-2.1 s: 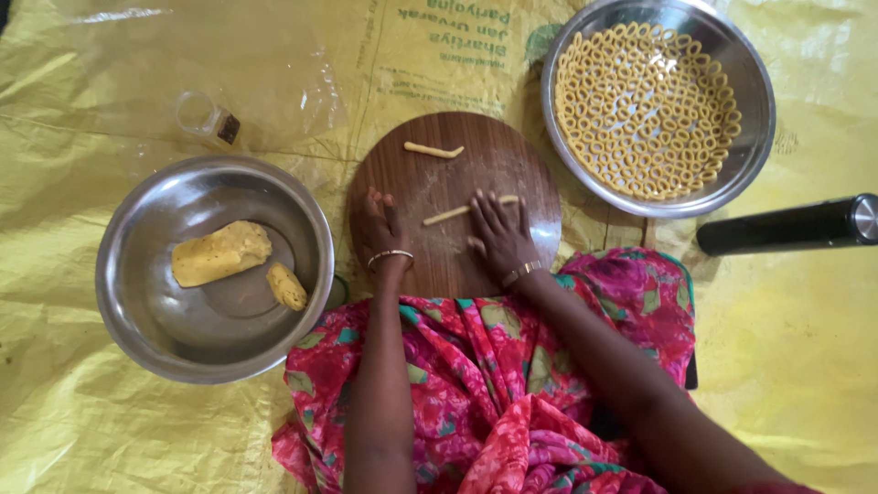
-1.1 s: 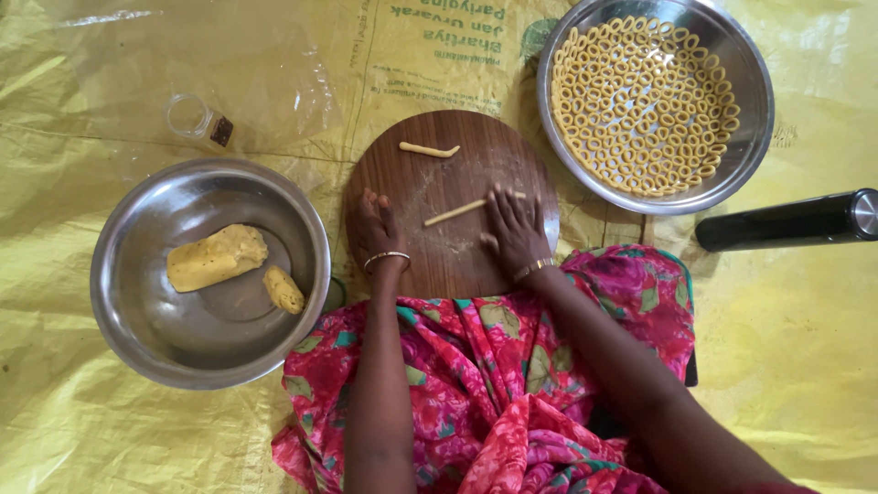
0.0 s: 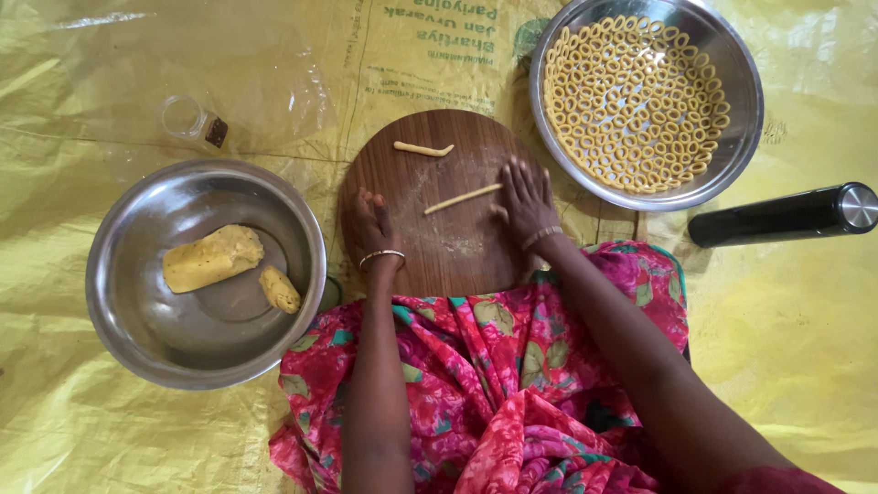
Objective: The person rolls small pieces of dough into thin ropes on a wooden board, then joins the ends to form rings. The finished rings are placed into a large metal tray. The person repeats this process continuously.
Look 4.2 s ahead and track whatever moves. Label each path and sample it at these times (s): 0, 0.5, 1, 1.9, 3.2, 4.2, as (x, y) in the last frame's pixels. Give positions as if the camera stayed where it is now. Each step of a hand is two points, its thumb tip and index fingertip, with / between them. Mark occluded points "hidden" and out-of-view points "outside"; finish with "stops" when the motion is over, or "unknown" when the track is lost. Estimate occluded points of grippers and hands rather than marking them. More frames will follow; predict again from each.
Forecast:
long thin dough rope: (475, 193) (478, 200) (476, 197) (483, 194) (475, 175) (476, 201)
right hand: (492, 205)/(507, 166) (500, 217)/(516, 177) (526, 208)/(523, 177) (512, 221)/(523, 185) (475, 185)/(492, 145) (465, 243)/(476, 199)

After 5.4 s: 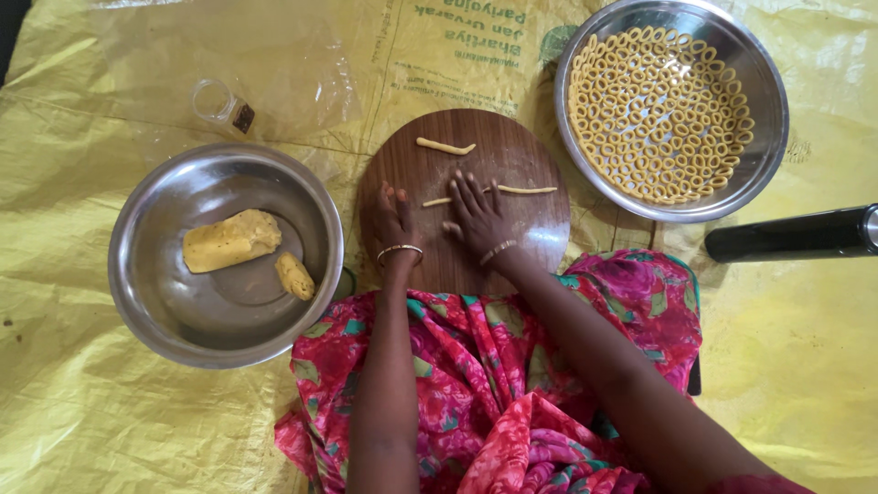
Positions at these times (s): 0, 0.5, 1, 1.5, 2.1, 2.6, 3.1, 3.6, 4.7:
long thin dough rope: (490, 191) (491, 197) (526, 191) stops
left hand: (402, 192)/(382, 184) (400, 192)/(380, 183) (401, 192)/(382, 182) (393, 190)/(378, 180) (410, 206)/(421, 212) (430, 198)/(434, 195) (441, 205)/(439, 203) (444, 207)/(442, 204) (454, 216)/(447, 209)
right hand: (444, 223)/(454, 181) (427, 231)/(439, 187) (426, 249)/(435, 203) (425, 255)/(420, 221) (444, 203)/(446, 192) (465, 208)/(461, 207) (463, 211)/(461, 208) (462, 212)/(460, 211) (468, 221)/(460, 211)

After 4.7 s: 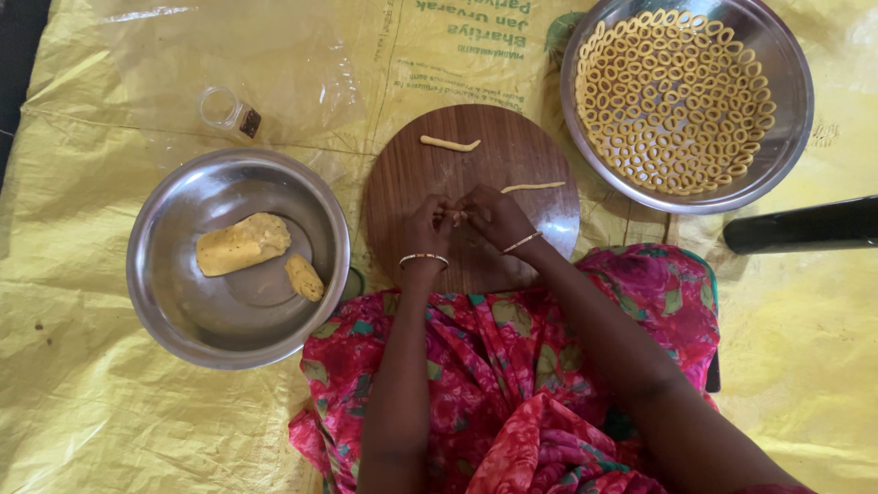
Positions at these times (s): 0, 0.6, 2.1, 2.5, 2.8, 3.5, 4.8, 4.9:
long thin dough rope: (532, 187) (532, 187) (532, 187) (521, 182) (516, 185) (482, 203) (485, 196) (481, 186)
small dough ring piece: (457, 214) (448, 205) (426, 220) (420, 212) stops
left hand: (456, 213)/(449, 206) (436, 198)/(438, 197) (418, 209)/(417, 206) (419, 200)/(414, 202) (407, 200)/(400, 192) stops
right hand: (470, 218)/(461, 208) (456, 206)/(456, 206) (455, 160)/(443, 143) (534, 182)/(523, 173) (519, 187)/(519, 180) (495, 226)/(502, 213) (460, 232)/(463, 190) (453, 216)/(458, 175)

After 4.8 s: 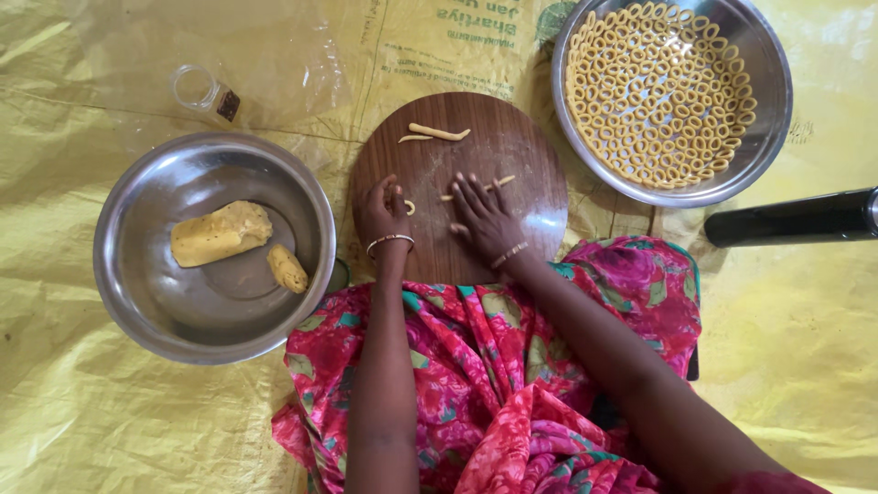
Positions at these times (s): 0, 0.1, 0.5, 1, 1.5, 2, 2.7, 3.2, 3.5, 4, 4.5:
long thin dough rope: (479, 189) (475, 180) (480, 193) (483, 193) (487, 192) (493, 188) (498, 178) (500, 176) (514, 189) (520, 183) (501, 193)
left hand: (398, 191)/(393, 179) (396, 189)/(391, 178) (398, 189)/(393, 180) (398, 187)/(392, 178) (399, 189)/(394, 178) (398, 190)/(394, 180) (396, 189)/(391, 178) (397, 189)/(392, 179) (400, 188)/(395, 177) (481, 200)/(474, 182) (466, 205)/(463, 197)
right hand: (452, 226)/(456, 183) (446, 210)/(451, 167) (460, 231)/(464, 190) (467, 230)/(473, 190) (473, 225)/(484, 184) (482, 217)/(495, 177) (490, 195)/(509, 156) (499, 194)/(517, 155) (532, 215)/(537, 178) (569, 197)/(567, 178) (536, 218)/(535, 179)

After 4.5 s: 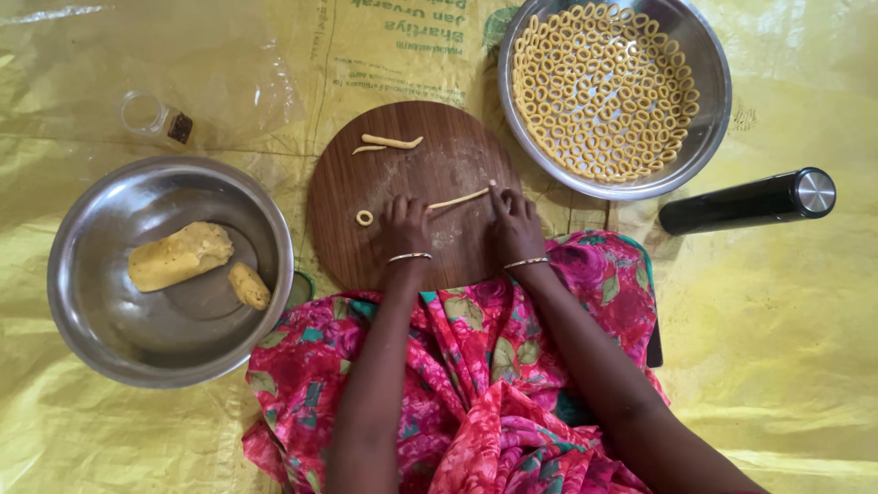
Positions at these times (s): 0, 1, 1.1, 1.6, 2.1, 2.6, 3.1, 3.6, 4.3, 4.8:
long thin dough rope: (460, 200) (454, 200) (456, 204) (459, 209) (466, 202) (461, 196) (467, 195) (475, 203) (423, 218) (427, 220)
left hand: (428, 214)/(425, 206) (406, 209)/(391, 194) (403, 207)/(389, 194) (396, 203)/(384, 190) (394, 202)/(384, 188) (392, 201)/(382, 188) (389, 201)/(381, 186) (393, 202)/(389, 192) (415, 210)/(423, 207) (429, 211)/(425, 208)
right hand: (497, 223)/(492, 184) (499, 212)/(485, 179) (502, 219)/(491, 186) (512, 222)/(496, 191) (517, 208)/(509, 178) (500, 209)/(487, 175) (514, 219)/(505, 182) (439, 232)/(431, 219) (447, 228)/(443, 223) (448, 226)/(446, 222)

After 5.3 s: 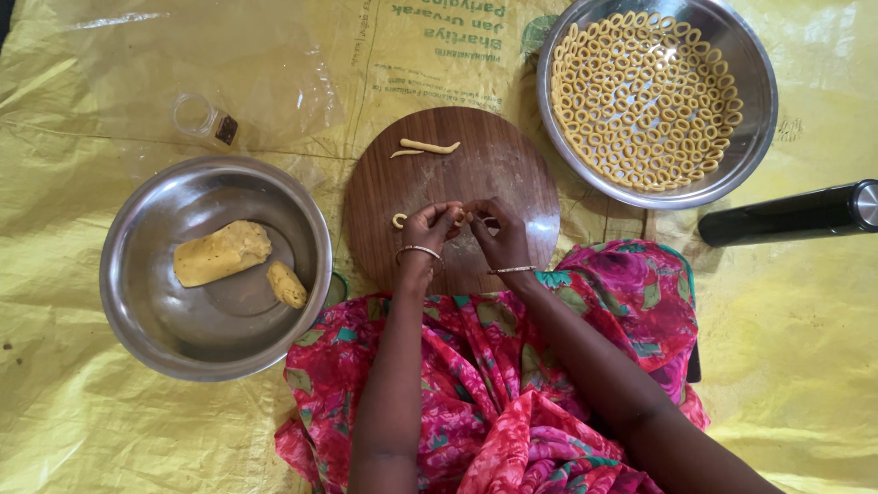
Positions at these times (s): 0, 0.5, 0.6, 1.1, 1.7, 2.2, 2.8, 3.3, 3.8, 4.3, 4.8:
long thin dough rope: (462, 215) (466, 211) (462, 210) (441, 205) (453, 204) (453, 207) (454, 209) (447, 207) (450, 207) (450, 206) (451, 218)
left hand: (455, 209)/(459, 205) (462, 210)/(461, 204) (462, 212)/(458, 204) (438, 199)/(434, 195) (438, 197)/(446, 194) (440, 200)/(445, 198) (446, 205)/(444, 193) (445, 206)/(442, 197) (438, 198)/(445, 196) (439, 197)/(439, 189) (445, 200)/(446, 196)
right hand: (469, 216)/(469, 207) (470, 211)/(464, 203) (467, 215)/(465, 206) (476, 208)/(473, 196) (461, 201)/(461, 196) (460, 205)/(461, 198) (463, 206)/(462, 199) (471, 199)/(469, 187) (458, 209)/(458, 194) stops

